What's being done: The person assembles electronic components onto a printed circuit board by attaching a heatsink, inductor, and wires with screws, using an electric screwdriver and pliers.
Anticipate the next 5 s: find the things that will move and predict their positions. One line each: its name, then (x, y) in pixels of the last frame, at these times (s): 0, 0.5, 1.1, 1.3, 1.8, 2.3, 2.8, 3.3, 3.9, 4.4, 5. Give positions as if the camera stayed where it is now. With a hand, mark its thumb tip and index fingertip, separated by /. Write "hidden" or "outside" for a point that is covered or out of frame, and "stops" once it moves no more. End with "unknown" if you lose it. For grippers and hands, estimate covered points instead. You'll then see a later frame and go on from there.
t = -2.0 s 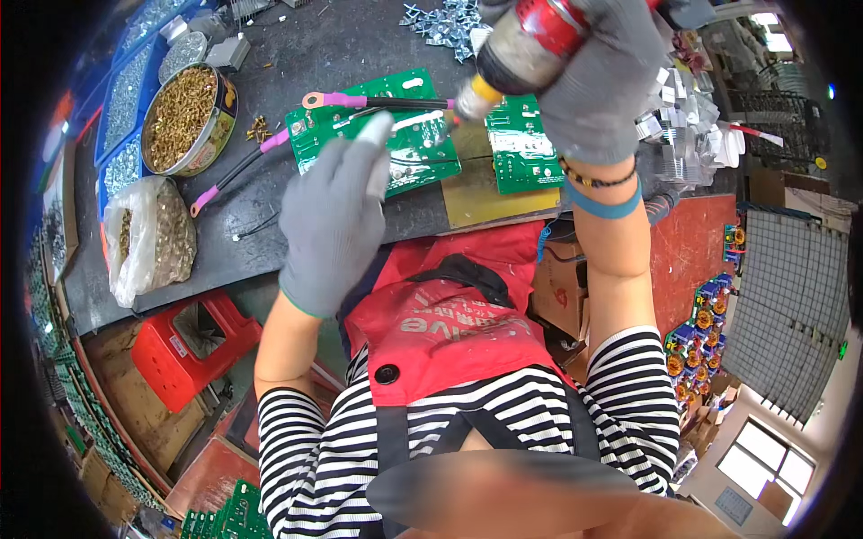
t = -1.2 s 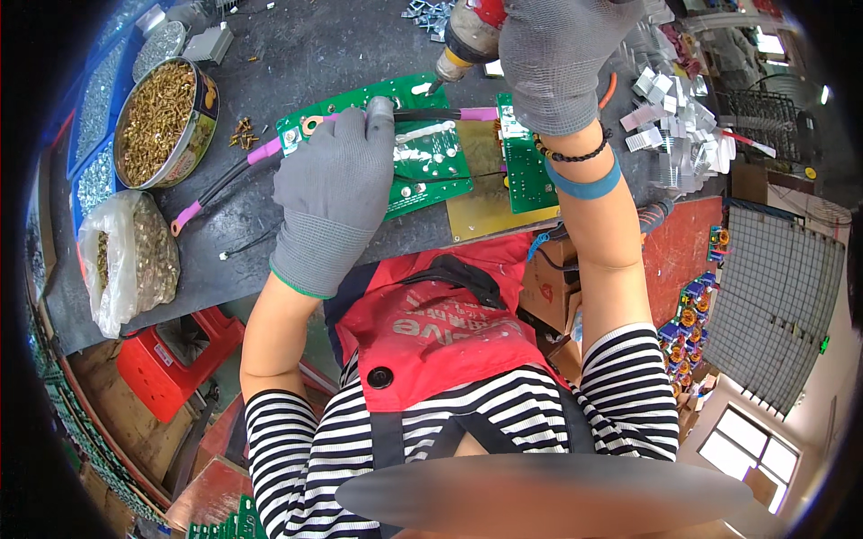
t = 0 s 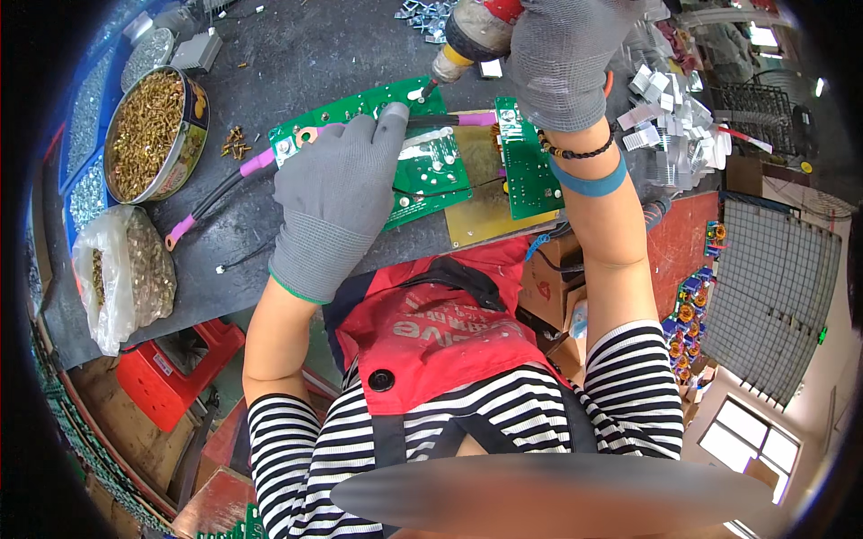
red pneumatic screwdriver: (480, 24) (478, 29) (454, 30) (458, 35) (443, 48) (462, 39) (636, 148) (621, 175) (646, 147) (619, 98) (619, 100)
left hand: (372, 156)/(392, 110) (373, 158)/(391, 114) (374, 164)/(394, 110) (377, 160)/(398, 109) (373, 161)/(395, 109) (365, 156)/(391, 106) (481, 222)/(485, 237) (536, 256)/(542, 268) (594, 266)/(560, 167) (528, 196)/(553, 106) (529, 195)/(552, 108)
right hand: outside outside outside outside outside outside (805, 173)/(754, 60) (793, 239)/(777, 158) (767, 164)/(761, 116) (697, 73)/(701, 71) (685, 72)/(697, 68)

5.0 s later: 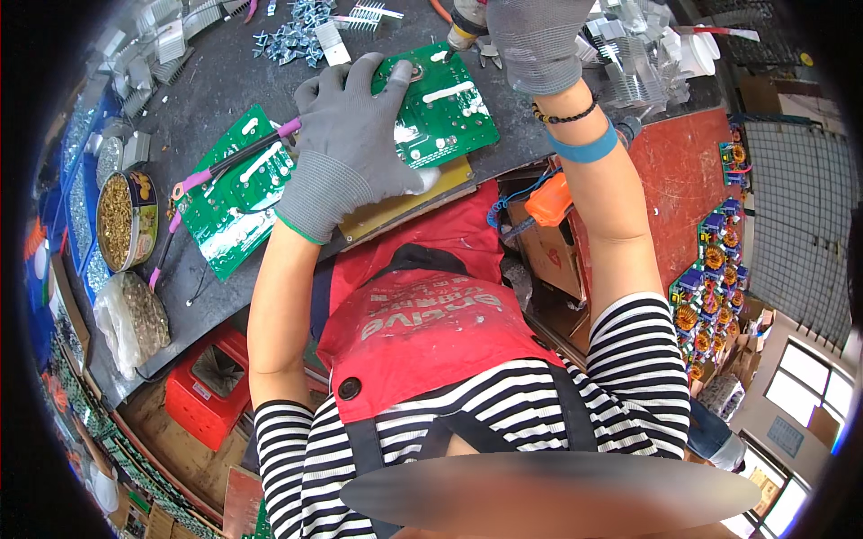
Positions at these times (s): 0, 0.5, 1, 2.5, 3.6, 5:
red pneumatic screwdriver: (468, 18) outside hidden hidden hidden hidden
green circuit board with heatsinks and cable: (237, 189) (237, 189) (262, 168) (240, 268) (266, 243) (279, 257)
green circuit board with heatsinks and cable: (431, 108) (431, 108) (410, 107) (324, 162) stops
orange-handled pliers: (479, 44) (479, 44) (479, 44) (473, 32) (95, 271) (118, 268)
left hand: (418, 164)/(402, 65) (407, 179)/(375, 72) (156, 211)/(178, 183) (353, 261)/(315, 237) (220, 235)/(191, 223) (228, 238)/(194, 229)
right hand: outside outside (322, 120)/(315, 96) (475, 44)/(471, 34) (100, 229)/(106, 203) (129, 246)/(140, 234)

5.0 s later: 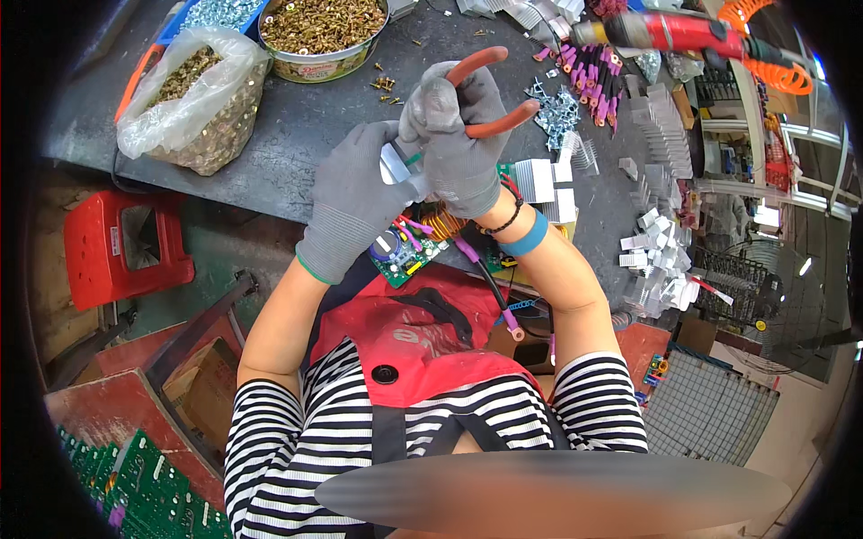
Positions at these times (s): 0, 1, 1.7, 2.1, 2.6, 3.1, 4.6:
green circuit board with heatsinks and cable: (407, 229) (395, 211) outside outside outside (187, 532) outside
green circuit board with heatsinks and cable: (537, 199) (537, 199) (537, 199) (537, 199) (537, 199) (518, 214) (399, 453)
orange-handled pliers: (472, 105) (625, 208) (602, 227) stops
left hand: (421, 180)/(396, 134) (455, 286)/(464, 261) (413, 305)/(380, 273) unknown
right hand: (429, 85)/(421, 87) (613, 200)/(626, 174) (540, 247)/(560, 206) (542, 237)/(552, 208) (533, 251)/(546, 217) (528, 252)/(527, 240) (486, 350)/(473, 330)

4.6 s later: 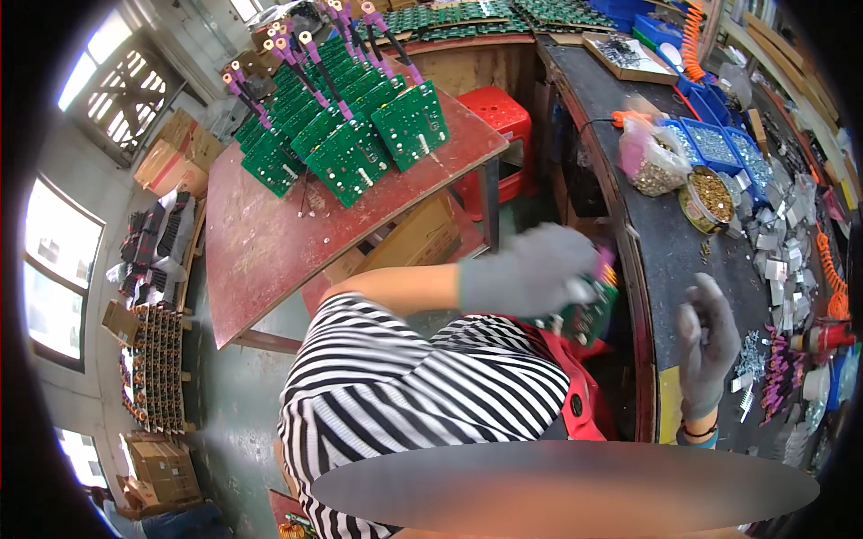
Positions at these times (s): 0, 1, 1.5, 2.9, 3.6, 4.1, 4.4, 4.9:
green circuit board with heatsinks and cable: (577, 307) (287, 170) hidden hidden hidden hidden hidden hidden
green circuit board with copper inductor: hidden hidden hidden outside outside outside outside (701, 364)
green circuit board with copper inductor: hidden hidden hidden outside outside outside outside (679, 464)
left hand: (576, 299)/(584, 276) (316, 125)/(310, 116) (657, 270)/(667, 262) (650, 418)/(658, 419) outside outside outside (668, 336)/(693, 342)
right hand: (688, 309)/(699, 283) (656, 332)/(683, 305) (690, 417)/(727, 400) outside outside outside outside (672, 455)/(666, 473)

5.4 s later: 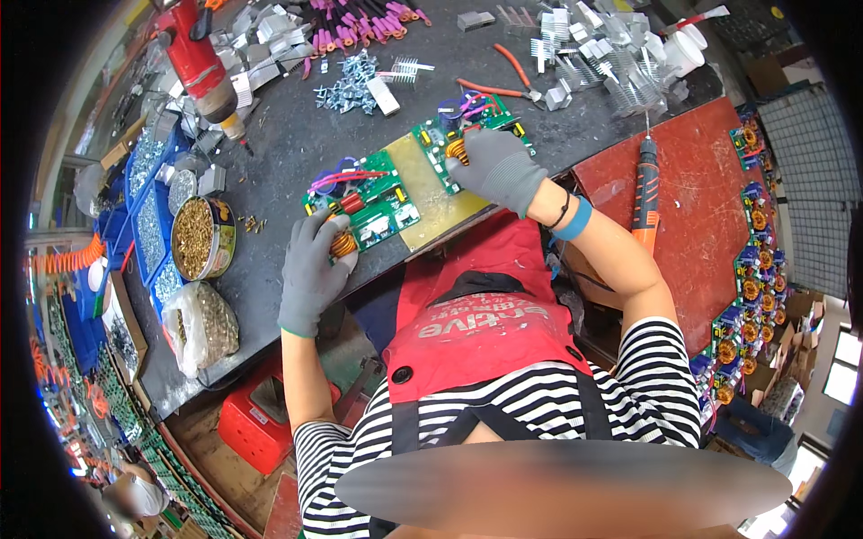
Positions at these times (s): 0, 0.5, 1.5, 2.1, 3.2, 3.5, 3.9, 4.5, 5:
green circuit board with copper inductor: (361, 206) (365, 194) (408, 187) stops
orange and gray electric screwdriver: (647, 195) (647, 195) (560, 203) (562, 201) (571, 201) (574, 197) (553, 219) (501, 269) (517, 276)
small silver screw with clip: hidden hidden hidden hidden hidden hidden hidden (389, 177) (442, 175)
left hand: (347, 252)/(343, 221) (351, 243)/(347, 208) (619, 158)/(604, 140) (510, 0)/outside (505, 123)/(488, 102) (478, 123)/(461, 90) (337, 107)/(332, 102) (366, 168)/(373, 152) (431, 168)/(442, 158)
right hand: (449, 164)/(473, 151) (511, 155)/(547, 119) (554, 232)/(578, 196) (554, 241)/(554, 213) (558, 234)/(561, 203) (559, 238)/(559, 207) (544, 263)/(544, 232) (537, 319)/(526, 282) (551, 323)/(548, 280)

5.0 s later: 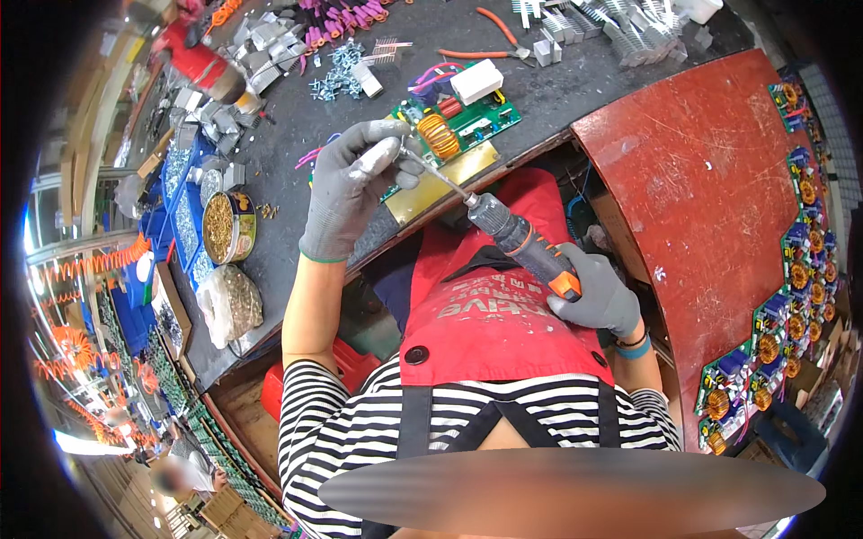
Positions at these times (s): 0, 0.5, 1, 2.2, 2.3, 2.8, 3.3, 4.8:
orange and gray electric screwdriver: (526, 248) (542, 239) (569, 239) (551, 224) (550, 223) (551, 219) (544, 222) (556, 224)
small silver screw with clip: (402, 148) (444, 131) (512, 92) (486, 99) (486, 98) (483, 99) (486, 99) hidden
left hand: (387, 143)/(403, 131) (432, 116)/(443, 108) (476, 83)/(470, 45) (473, 87)/(472, 57) (473, 85)/(470, 57) (474, 87)/(473, 57) (459, 98)/(467, 54) (465, 81)/(472, 51)
right hand: (554, 301)/(552, 253) (568, 288)/(578, 244) (569, 286)/(563, 260) (556, 265)/(550, 249) (558, 264)/(550, 248) (557, 257)/(550, 245) (549, 263)/(541, 246) (578, 234)/(529, 222)

